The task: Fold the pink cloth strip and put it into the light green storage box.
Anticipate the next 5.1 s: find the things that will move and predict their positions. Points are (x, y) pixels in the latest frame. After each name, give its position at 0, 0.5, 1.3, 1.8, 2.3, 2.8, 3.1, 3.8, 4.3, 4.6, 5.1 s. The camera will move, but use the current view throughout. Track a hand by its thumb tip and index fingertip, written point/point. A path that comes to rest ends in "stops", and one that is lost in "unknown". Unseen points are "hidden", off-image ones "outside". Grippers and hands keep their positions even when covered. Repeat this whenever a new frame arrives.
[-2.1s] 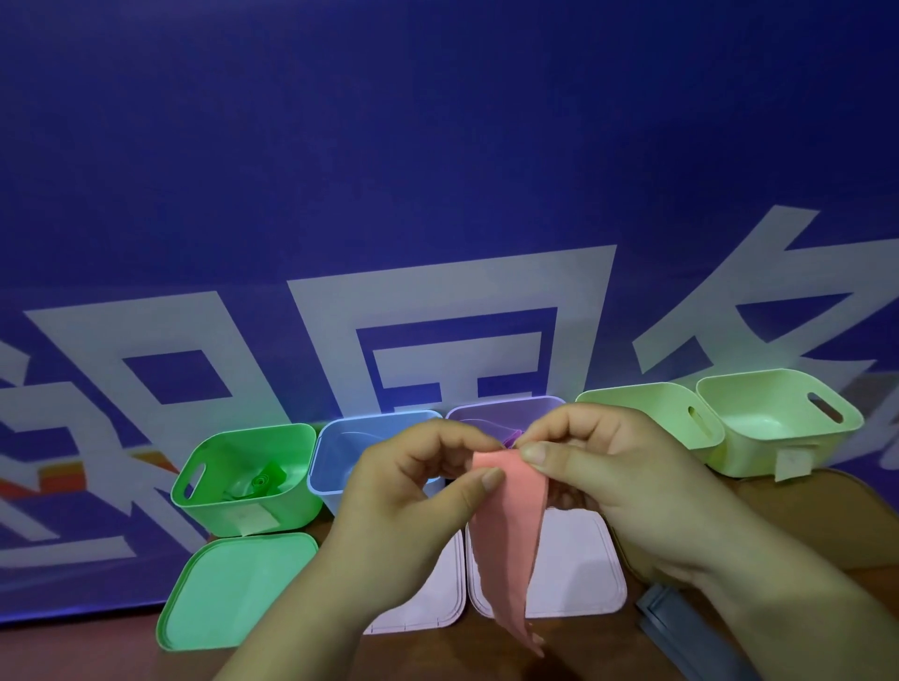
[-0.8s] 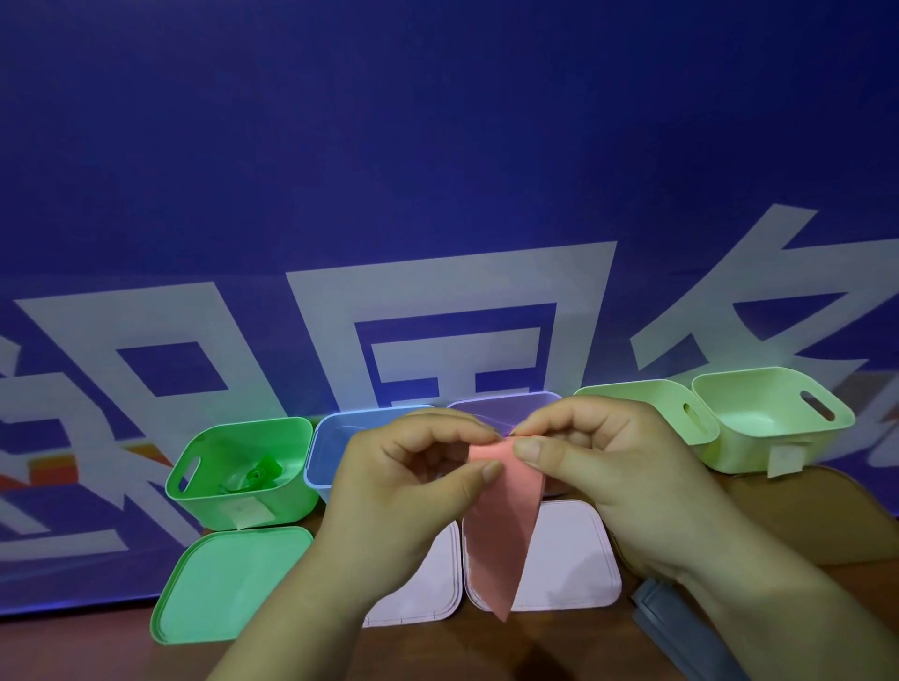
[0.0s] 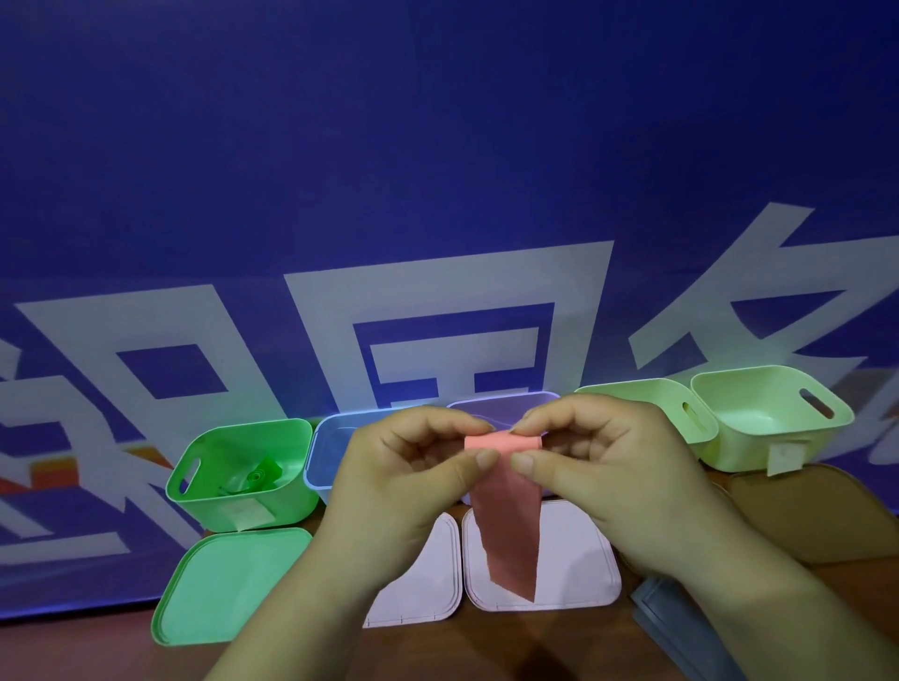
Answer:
pink cloth strip: (506, 508) (504, 522) (502, 522) (503, 539) (513, 518) (505, 515) (506, 515) (514, 517) (506, 500) (511, 521) (520, 513)
left hand: (492, 456)/(492, 430) (495, 471)/(496, 423) (488, 467)/(495, 438) (494, 474)/(494, 441) (500, 491)/(499, 445) (493, 478)/(495, 439) (495, 472)/(494, 427) (505, 479)/(503, 440) (491, 460)/(494, 428) (493, 462)/(498, 431) (505, 484)/(503, 437)
right hand: (514, 460)/(513, 430) (518, 444)/(516, 428) (522, 456)/(519, 434) (517, 475)/(515, 438) (523, 470)/(517, 445) (516, 469)/(515, 442) (521, 477)/(516, 439) (526, 462)/(523, 441) (515, 476)/(517, 440) (526, 467)/(521, 440) (531, 455)/(523, 443)

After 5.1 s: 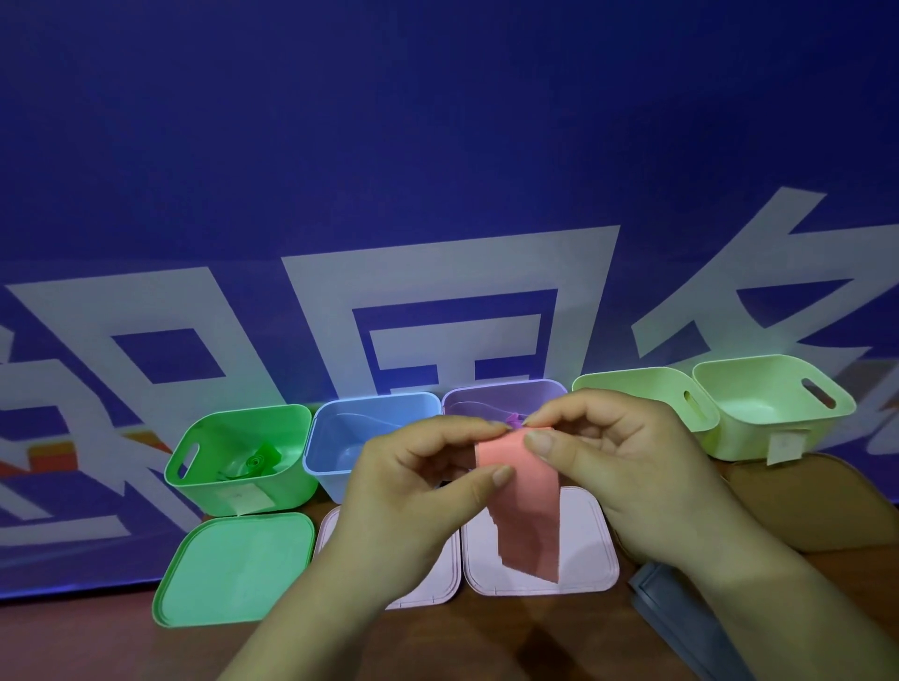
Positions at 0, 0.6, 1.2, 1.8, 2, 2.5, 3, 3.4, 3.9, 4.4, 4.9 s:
pink cloth strip: (524, 501) (512, 493) (523, 513) (516, 513) (515, 527) (515, 519) (508, 519) (515, 502) stops
left hand: (508, 472)/(507, 424) (516, 473)/(506, 429) (511, 490)/(503, 450) (506, 478)/(501, 450) (506, 487)/(499, 449) (511, 486)/(503, 443) (504, 477)/(504, 444) (512, 480)/(505, 441) (506, 481)/(500, 446) (495, 463)/(495, 455) (512, 484)/(505, 439)
right hand: (536, 443)/(527, 431) (539, 465)/(527, 430) (535, 461)/(531, 450) (535, 490)/(532, 449) (533, 489)/(531, 449) (535, 469)/(529, 440) (535, 480)/(525, 442) (530, 463)/(528, 441) (535, 462)/(520, 442) (521, 491)/(519, 446) (517, 474)/(524, 441)

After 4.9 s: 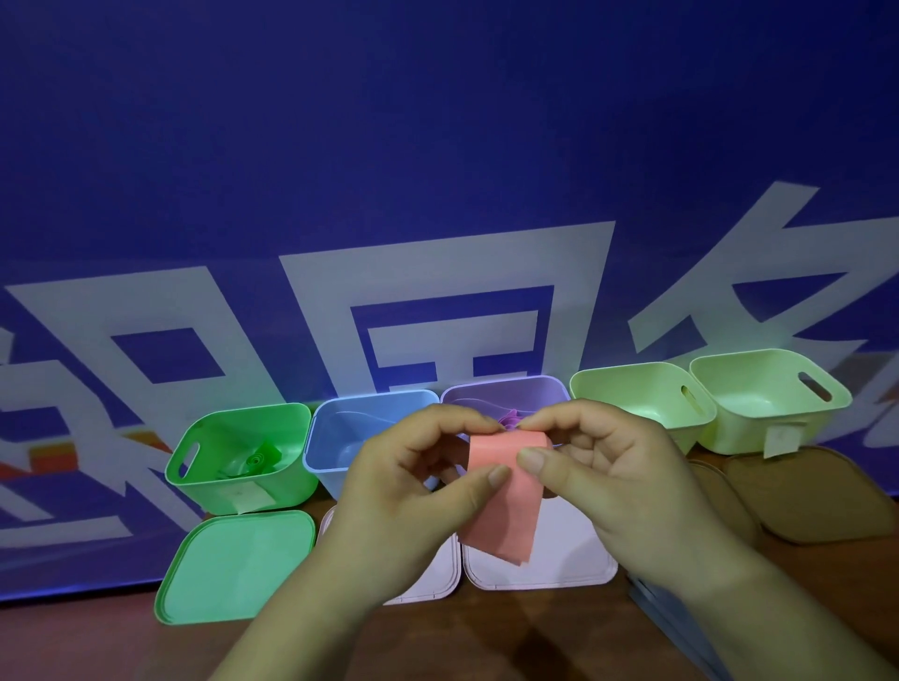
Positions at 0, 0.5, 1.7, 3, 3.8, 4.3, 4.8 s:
pink cloth strip: (506, 494) (500, 484) (506, 480) (527, 483) (632, 485) (666, 405) (641, 423)
left hand: (508, 474)/(501, 429) (504, 468)/(497, 428) (506, 476)/(496, 432) (518, 479)/(516, 444) (631, 483)/(638, 456) (671, 406)/(680, 400) (637, 426)/(636, 420)
right hand: (512, 464)/(519, 431) (520, 477)/(516, 433) (527, 466)/(515, 433) (549, 493)/(543, 448) (638, 466)/(634, 453) (716, 477)/(712, 465) (701, 428)/(705, 412)

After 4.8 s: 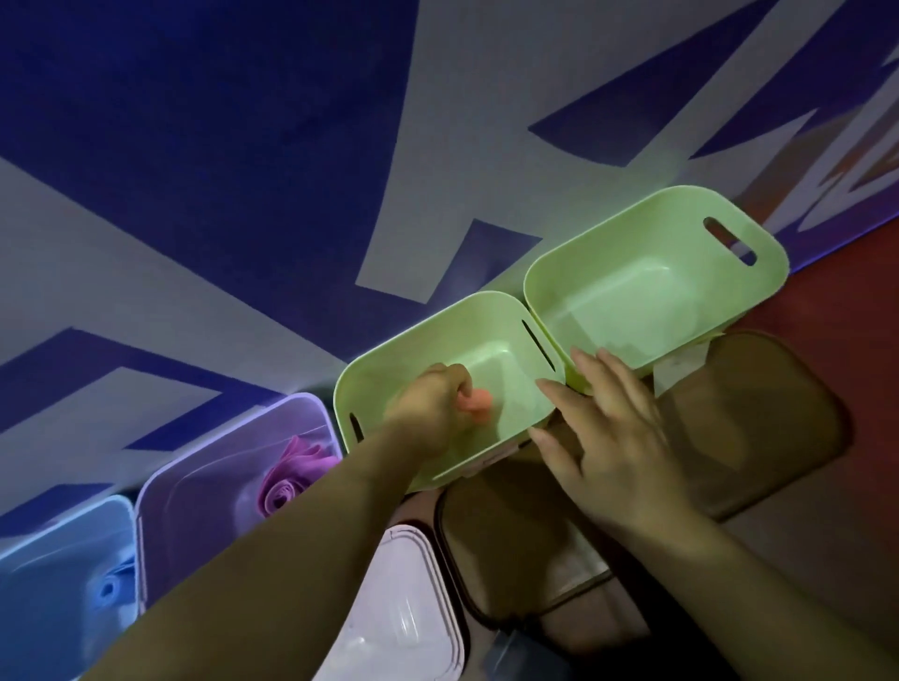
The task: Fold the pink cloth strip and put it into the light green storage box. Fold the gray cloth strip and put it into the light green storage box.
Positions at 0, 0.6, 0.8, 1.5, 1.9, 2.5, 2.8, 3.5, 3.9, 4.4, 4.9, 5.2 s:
pink cloth strip: (475, 403) (446, 411) stops
gray cloth strip: (517, 659) (517, 659) (517, 659) outside outside outside outside outside outside outside outside outside
left hand: (469, 410)/(464, 403) (445, 521)/(438, 475) outside/(444, 624) outside outside outside outside outside outside unknown
right hand: (541, 432)/(550, 387) (552, 555)/(554, 496) (553, 657)/(547, 591) (541, 672)/(528, 646) outside outside (512, 662)/(494, 643) outside outside unknown

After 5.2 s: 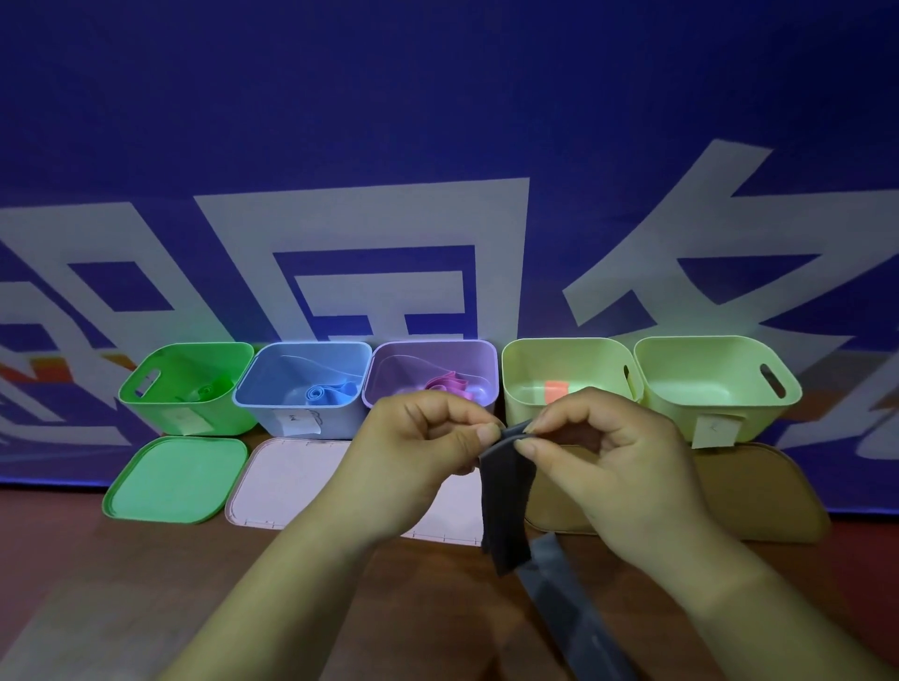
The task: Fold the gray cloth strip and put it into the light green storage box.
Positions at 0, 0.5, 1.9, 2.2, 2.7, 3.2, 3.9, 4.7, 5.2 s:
gray cloth strip: (506, 496) (509, 497) (470, 560) (465, 563) (474, 528) (468, 563) (377, 512) (390, 512) (415, 489)
gray cloth strip: (508, 498) (509, 497) (470, 560) (465, 563) (474, 528) (468, 563) (377, 512) (390, 512) (415, 489)
gray cloth strip: (573, 614) (573, 614) (558, 598) (556, 598) (551, 579) (488, 551) (382, 512) (396, 520) (418, 498)
gray cloth strip: hidden hidden hidden hidden hidden (570, 630) (570, 630) (570, 630) (543, 603)
left hand: (489, 428)/(498, 430) (492, 466)/(493, 446) (462, 533)/(466, 528) (458, 531)/(461, 527) (467, 499)/(468, 493) (471, 483)/(476, 470) (383, 474)/(388, 459) (391, 491)/(392, 483) (402, 488)/(407, 478)
right hand: (522, 445)/(533, 426) (523, 461)/(530, 440) (554, 547)/(554, 546) (561, 552)/(557, 550) (552, 534)/(542, 527) (509, 505)/(502, 501) (417, 471)/(403, 466) (521, 536)/(519, 527) (528, 565)/(526, 553)

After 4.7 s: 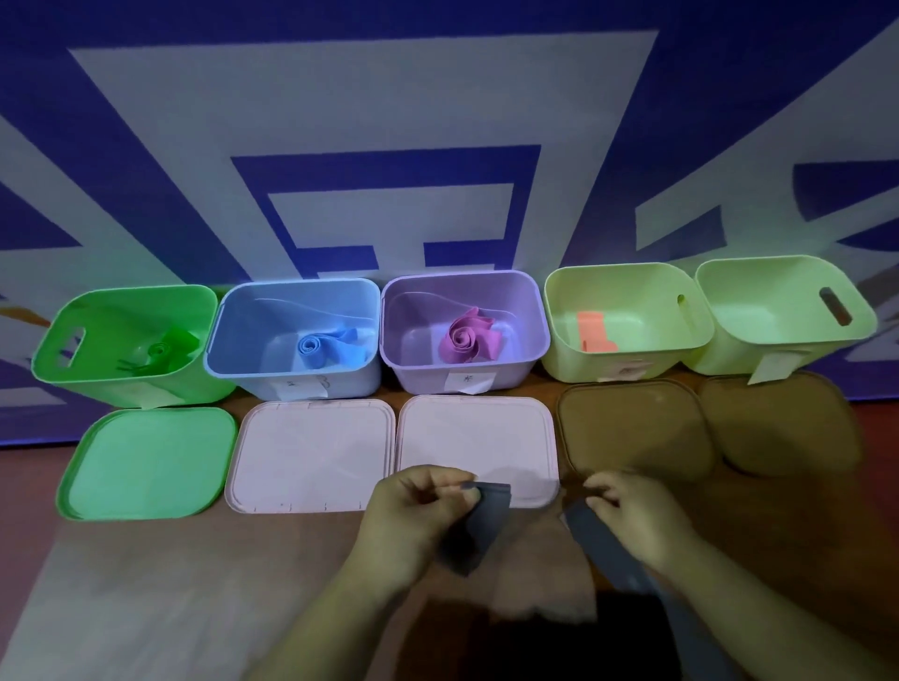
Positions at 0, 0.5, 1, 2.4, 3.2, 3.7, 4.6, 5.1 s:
gray cloth strip: (476, 525) (494, 486) (523, 508) outside (468, 639) (376, 608) (596, 610) outside
gray cloth strip: (476, 525) (494, 486) (523, 508) outside (468, 639) (376, 608) (596, 610) outside
gray cloth strip: (476, 525) (494, 486) (523, 508) outside (468, 639) (376, 608) (596, 610) outside
gray cloth strip: (618, 564) (592, 547) (634, 575) (569, 604) (470, 556) (421, 547) (566, 545) (898, 544)
left hand: (471, 497)/(471, 487) (477, 485)/(483, 475) (506, 480)/(512, 469) (600, 615)/(594, 536) (451, 533)/(435, 511) (344, 531)/(350, 472) (593, 542)/(599, 477) outside
right hand: (590, 502)/(584, 490) (589, 523)/(590, 514) (619, 525)/(623, 525) (624, 560)/(696, 622) (491, 556)/(500, 532) (396, 474)/(383, 480) (598, 475)/(621, 485) outside

